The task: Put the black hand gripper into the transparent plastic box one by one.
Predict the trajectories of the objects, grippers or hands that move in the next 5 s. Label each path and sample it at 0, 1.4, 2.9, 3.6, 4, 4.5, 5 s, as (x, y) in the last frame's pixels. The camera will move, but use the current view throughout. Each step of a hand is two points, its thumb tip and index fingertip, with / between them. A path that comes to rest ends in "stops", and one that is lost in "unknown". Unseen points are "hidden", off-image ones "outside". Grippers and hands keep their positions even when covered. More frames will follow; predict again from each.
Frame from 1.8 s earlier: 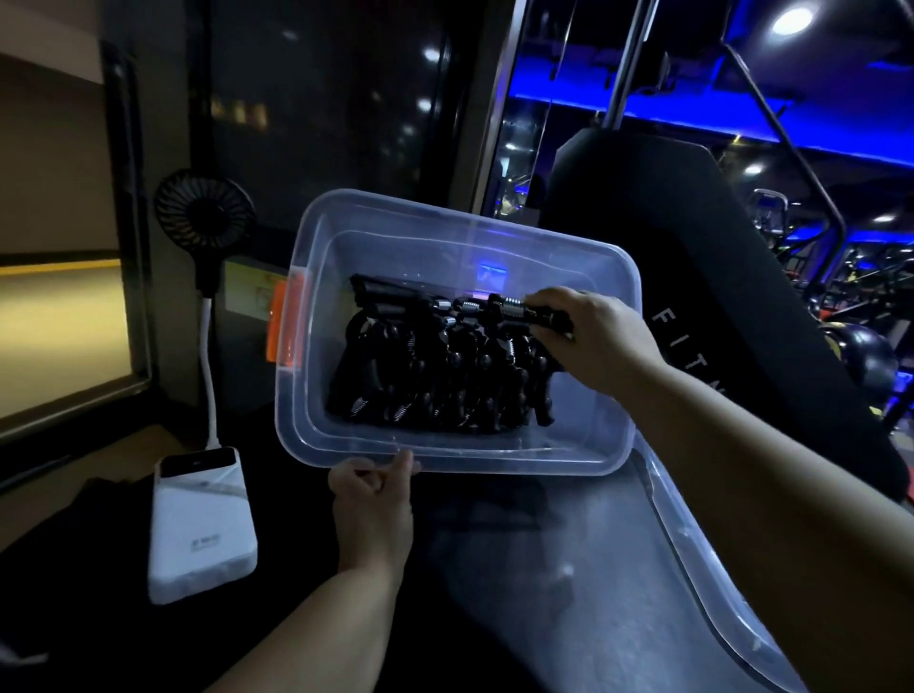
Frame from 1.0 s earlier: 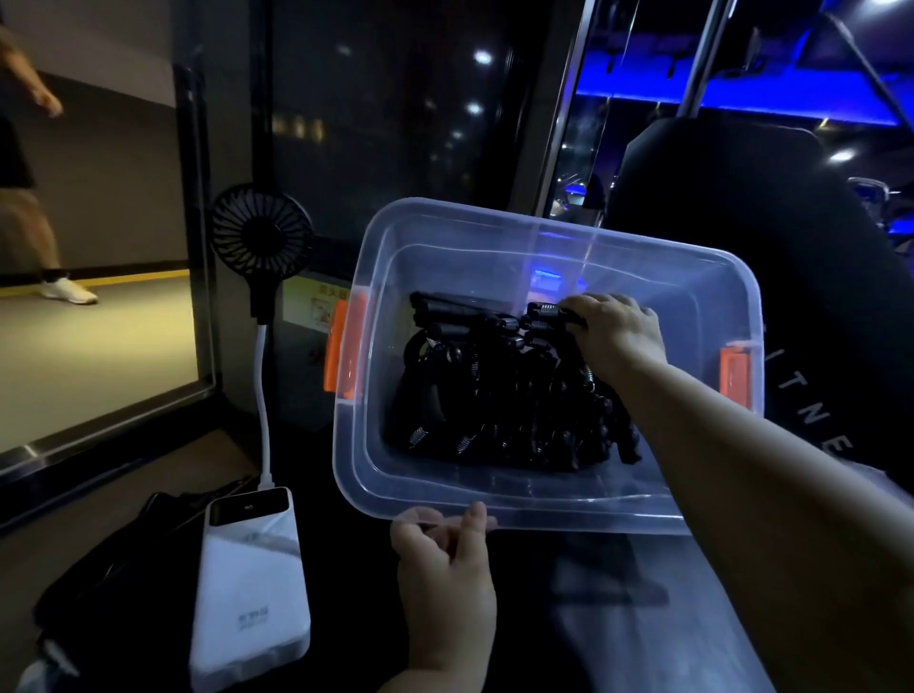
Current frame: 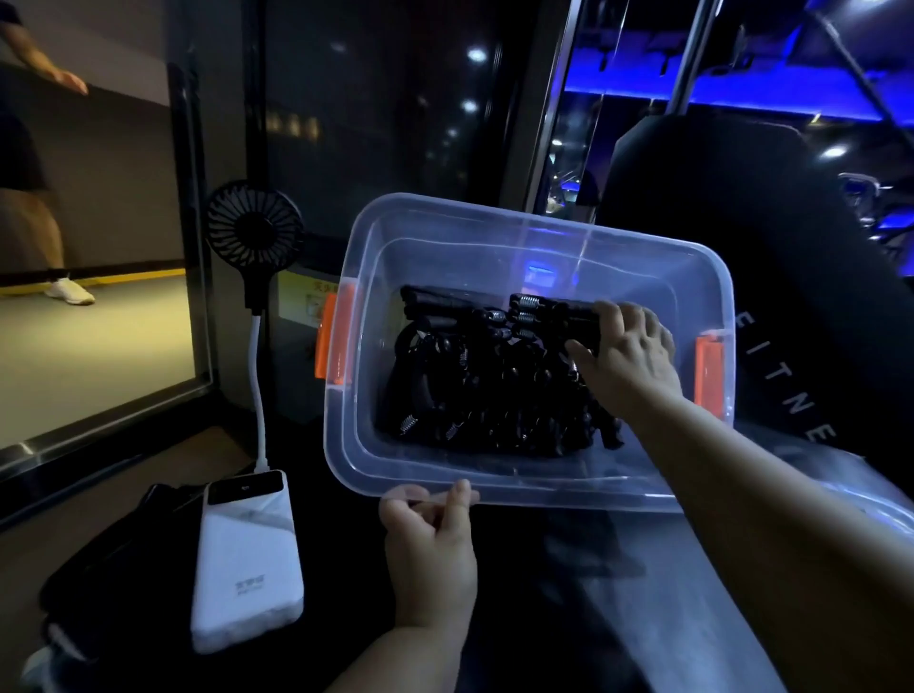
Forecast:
black hand gripper: hidden (837, 514) (807, 586) (783, 588) (781, 596) (731, 601) (704, 613)
right hand: (570, 342)/(594, 306) (793, 523)/(791, 513) (828, 576)/(833, 579) (800, 658)/(822, 585) (799, 612)/(801, 598) (749, 597)/(775, 613) (721, 624)/(736, 598)

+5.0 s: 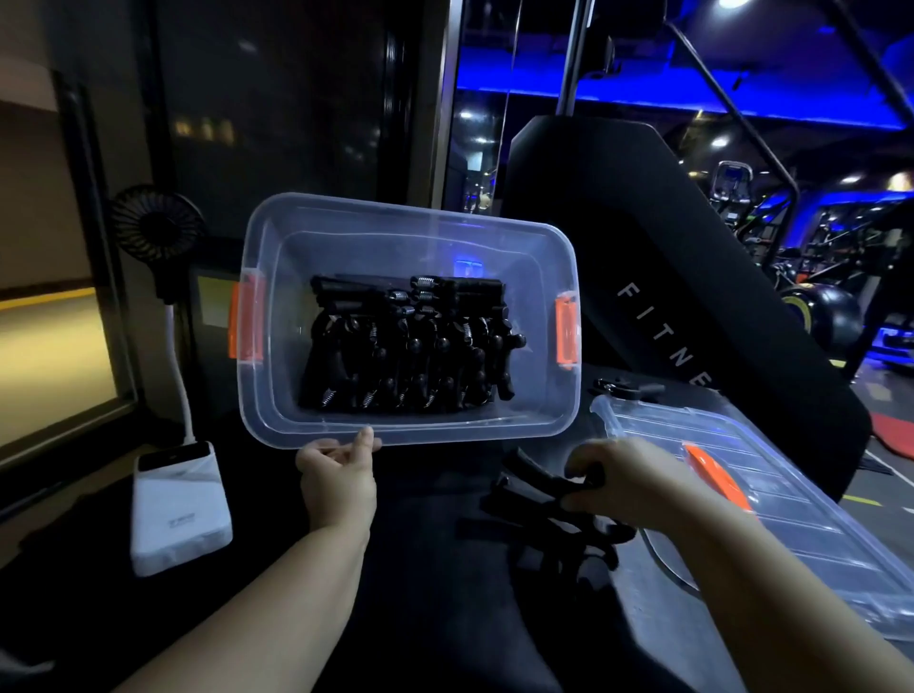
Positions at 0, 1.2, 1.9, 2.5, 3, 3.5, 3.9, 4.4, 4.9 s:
black hand gripper: (560, 500) (385, 272) (347, 280) (356, 281) stops
right hand: (562, 499)/(575, 480) (407, 280)/(394, 257) (361, 276)/(357, 268) (360, 279)/(371, 258) (461, 311)/(467, 306) (600, 352)/(602, 345) (636, 387)/(641, 378) (637, 392)/(643, 382) (612, 393)/(619, 377)

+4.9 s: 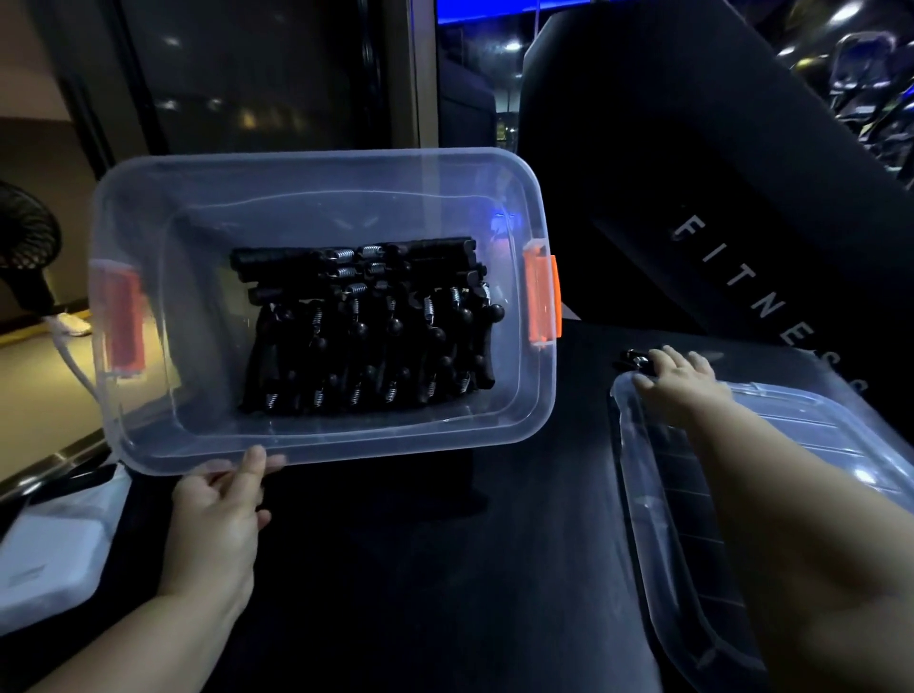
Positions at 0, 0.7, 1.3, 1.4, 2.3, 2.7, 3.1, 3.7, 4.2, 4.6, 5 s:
transparent plastic box with orange latches: (336, 309) (334, 309) (328, 311) (327, 310) (312, 309) (309, 309) (306, 309) (312, 309) stops
black hand gripper: (651, 361) (663, 378) (651, 409) (652, 411) (656, 430) (647, 362) (427, 346) (375, 356) (370, 352) (388, 368) (388, 368)
left hand: (246, 442)/(246, 447) (249, 439)/(245, 449) (256, 439)/(242, 452) (256, 439)/(243, 451) (256, 443)/(240, 455) stops
right hand: (636, 371)/(650, 347) (635, 384)/(659, 377) (614, 418)/(664, 400) (603, 421)/(660, 405) (645, 440)/(672, 456) (643, 353)/(670, 338) (434, 352)/(447, 327) (373, 373)/(402, 343) (379, 362)/(413, 324) (411, 363)/(451, 336) (492, 356)/(517, 313)

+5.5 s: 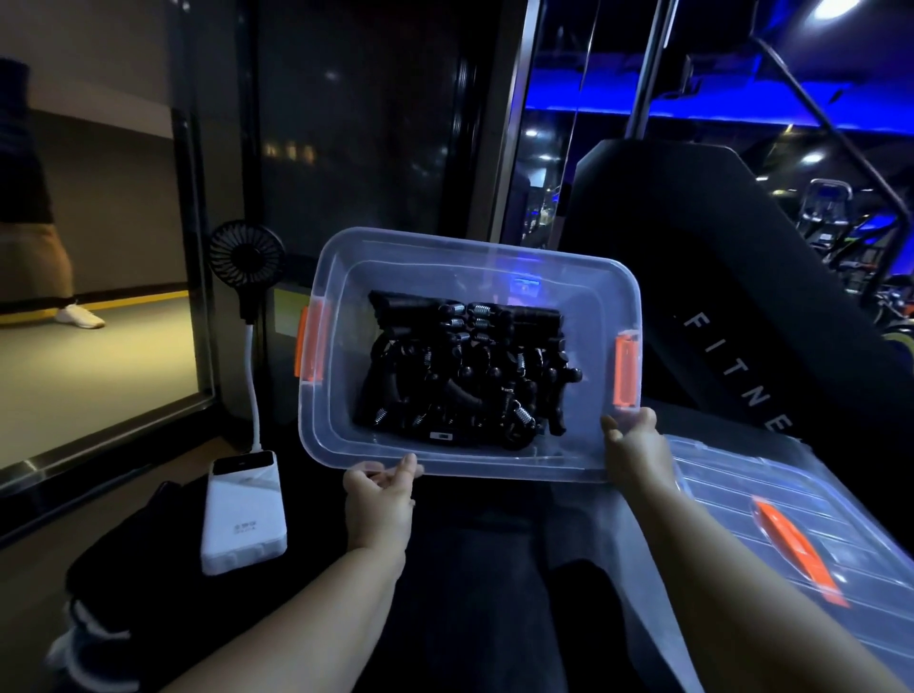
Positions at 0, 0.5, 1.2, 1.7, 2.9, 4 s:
transparent plastic box with orange latches: (471, 357) (508, 374) (569, 415) (565, 405) (560, 378) (550, 392)
left hand: (407, 454)/(386, 462) (424, 459)/(407, 466) (408, 364)/(360, 359) (388, 341)/(369, 358) (420, 277)/(404, 305) (424, 300)/(417, 325)
right hand: (609, 420)/(620, 421) (654, 446)/(664, 455) (745, 501)/(766, 522) (792, 419)/(839, 435) (715, 334)/(734, 358) (678, 351)/(686, 371)

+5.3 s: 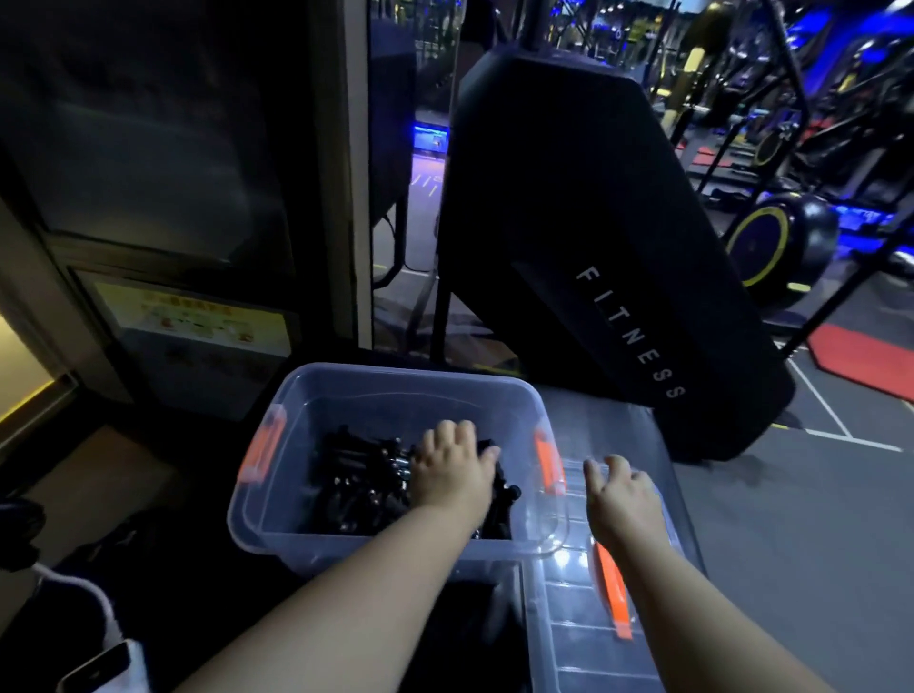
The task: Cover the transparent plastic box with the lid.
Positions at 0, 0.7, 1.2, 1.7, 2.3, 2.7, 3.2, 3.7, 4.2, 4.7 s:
transparent lid with orange handle: (607, 586) (607, 586) (607, 586) (696, 603) (729, 484) (583, 375) (455, 335) (398, 395) (412, 448) (414, 451)
left hand: (492, 441)/(468, 433) (599, 596)/(563, 563) (575, 600)/(529, 558) (640, 595)/(598, 541) (691, 502)/(639, 478) (551, 416)/(510, 409) (447, 398)/(390, 378) (264, 386)/(192, 420) (252, 475)/(212, 504) (273, 484)/(232, 483)
right hand: (587, 464)/(604, 460) (696, 598)/(704, 602) (683, 638)/(703, 621) (752, 670)/(821, 659) (819, 544)/(902, 523) (705, 451)/(794, 476) (562, 398)/(591, 408) (530, 414)/(560, 402) (544, 451)/(568, 428) (538, 447)/(556, 426)

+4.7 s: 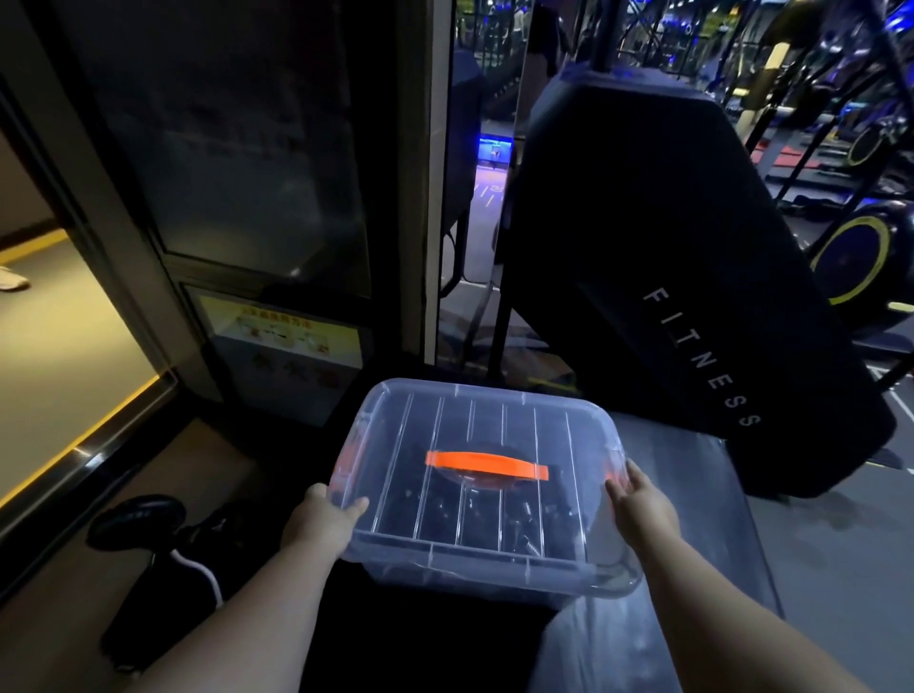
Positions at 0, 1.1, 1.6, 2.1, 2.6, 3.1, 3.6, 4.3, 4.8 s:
transparent plastic box with orange latches: (481, 500) (481, 500) (481, 500) (481, 500) (483, 499) (483, 497) (586, 501) (616, 502) (616, 500)
transparent lid with orange handle: (486, 474) (486, 475) (487, 477) (486, 476) (486, 476) (485, 475) (589, 478) (619, 478) (620, 476)
left hand: (362, 498)/(325, 492) (358, 462)/(339, 477) (355, 466)/(337, 475) (356, 464)/(338, 468) (357, 463)/(338, 469) (360, 460)/(341, 474) (469, 446)/(450, 458) (499, 450)/(474, 456) (501, 448)/(462, 447)
right hand: (610, 482)/(628, 461) (604, 482)/(621, 459) (606, 484)/(640, 473) (608, 483)/(624, 496) (611, 482)/(629, 490) (613, 482)/(623, 491) (720, 504)/(734, 514) (752, 503)/(765, 513) (758, 508)/(798, 505)

